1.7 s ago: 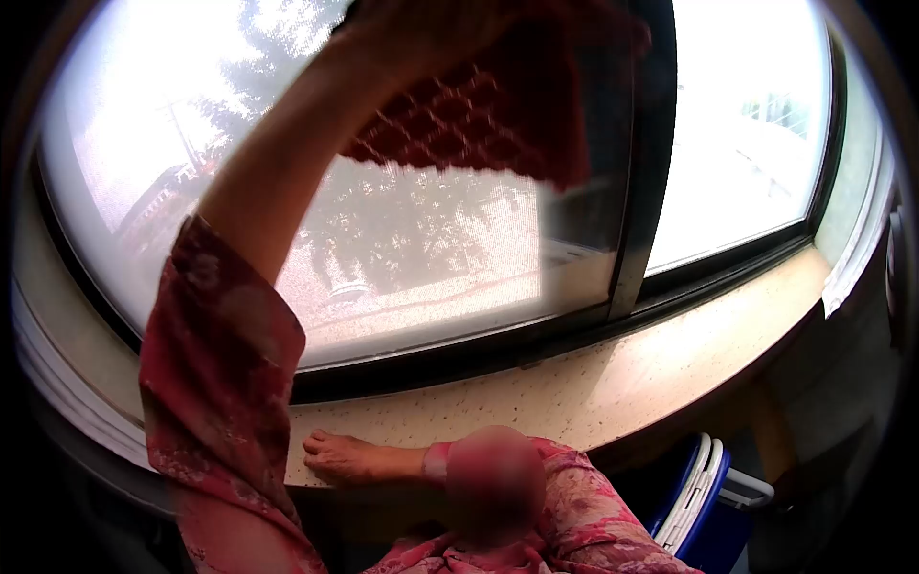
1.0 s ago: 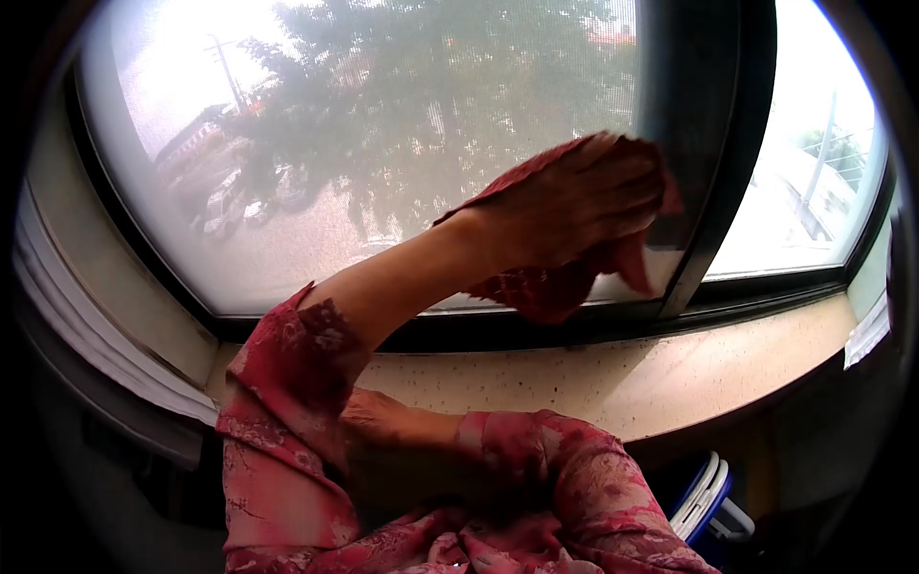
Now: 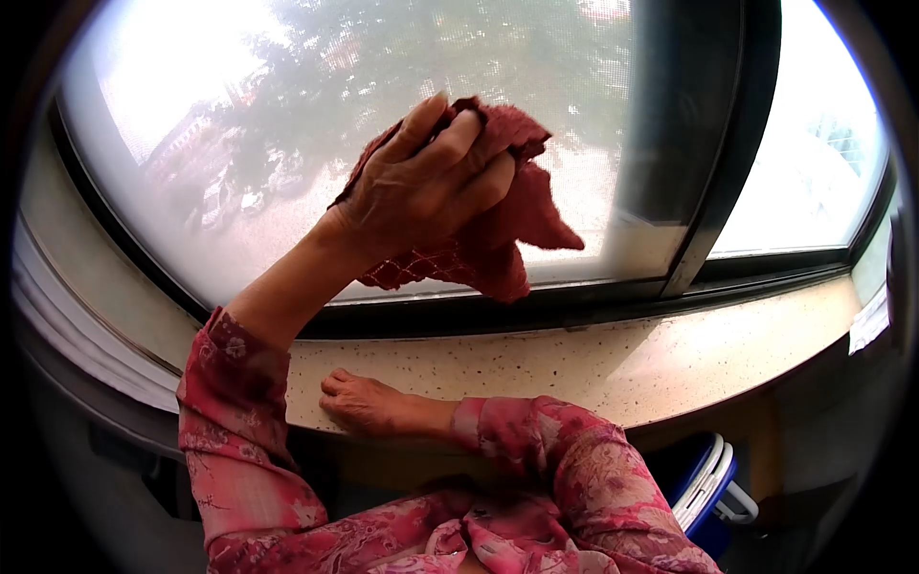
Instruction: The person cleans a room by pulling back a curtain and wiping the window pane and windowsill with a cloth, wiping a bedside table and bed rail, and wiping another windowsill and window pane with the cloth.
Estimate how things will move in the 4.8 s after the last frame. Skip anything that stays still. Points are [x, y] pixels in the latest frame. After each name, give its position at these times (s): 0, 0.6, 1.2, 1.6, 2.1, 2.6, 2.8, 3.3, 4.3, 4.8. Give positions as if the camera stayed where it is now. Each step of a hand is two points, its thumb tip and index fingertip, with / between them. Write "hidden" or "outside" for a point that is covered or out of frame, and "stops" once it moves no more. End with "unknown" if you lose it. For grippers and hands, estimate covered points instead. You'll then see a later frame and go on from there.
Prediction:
red cleaning cloth: [488, 208] [496, 207] [532, 181] [563, 182] [607, 154] [482, 248] [456, 135] [498, 161] outside outside
left hand: [485, 164]/[499, 154] [492, 164]/[509, 146] [541, 145]/[562, 116] [565, 126]/[582, 107] [628, 106]/[663, 57] [475, 234]/[504, 197] [425, 97]/[437, 31] [522, 125]/[503, 40] unknown
right hand: [336, 414]/[336, 403] [336, 414]/[338, 405] [335, 413]/[336, 404] [333, 410]/[334, 401] [321, 416]/[307, 397] [333, 414]/[315, 400] [334, 413]/[328, 400] [318, 411]/[298, 398] [333, 420]/[323, 411] [336, 418]/[320, 406]

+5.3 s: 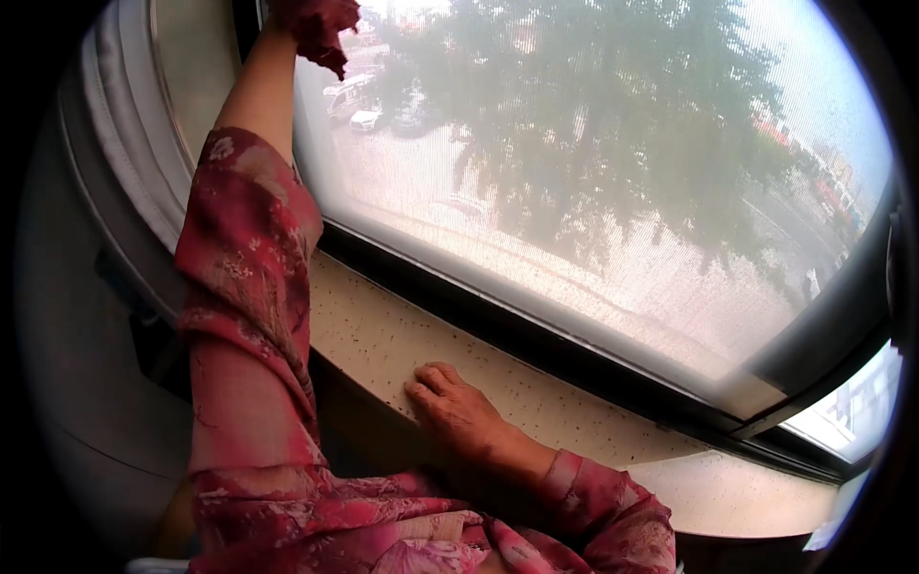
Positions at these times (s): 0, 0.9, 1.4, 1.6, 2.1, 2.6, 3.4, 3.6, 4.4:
red cleaning cloth: [631, 4] [443, 140] [796, 313] [803, 368] [685, 394] [496, 228] [330, 167] [423, 148] [607, 242]

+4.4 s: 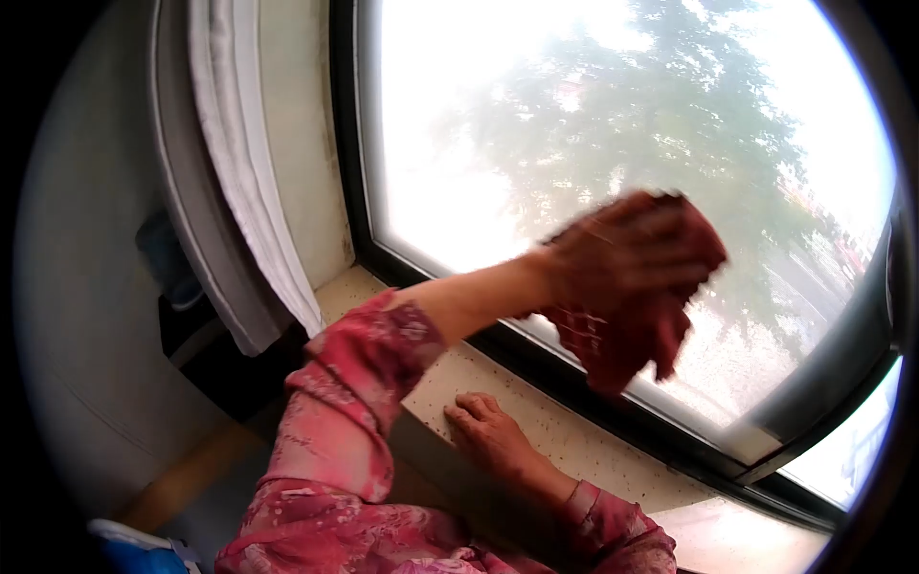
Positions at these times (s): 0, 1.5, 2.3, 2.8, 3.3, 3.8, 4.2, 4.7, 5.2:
red cleaning cloth: [635, 301] [743, 408] [562, 437] [502, 391] [480, 394] [536, 429] [742, 518] [790, 534] [725, 534]
left hand: [634, 272]/[674, 244] [822, 381]/[847, 378] [532, 408]/[565, 412] [424, 403]/[461, 374] [271, 491]/[267, 501] [373, 460]/[375, 466] [475, 540]/[491, 557] outside outside
right hand: [454, 430]/[447, 410] [453, 429]/[454, 424] [446, 428]/[437, 414] [451, 426]/[447, 394] [448, 432]/[440, 406] [511, 470]/[511, 451] [732, 538]/[737, 529] [786, 529]/[787, 522] [703, 549]/[712, 529]

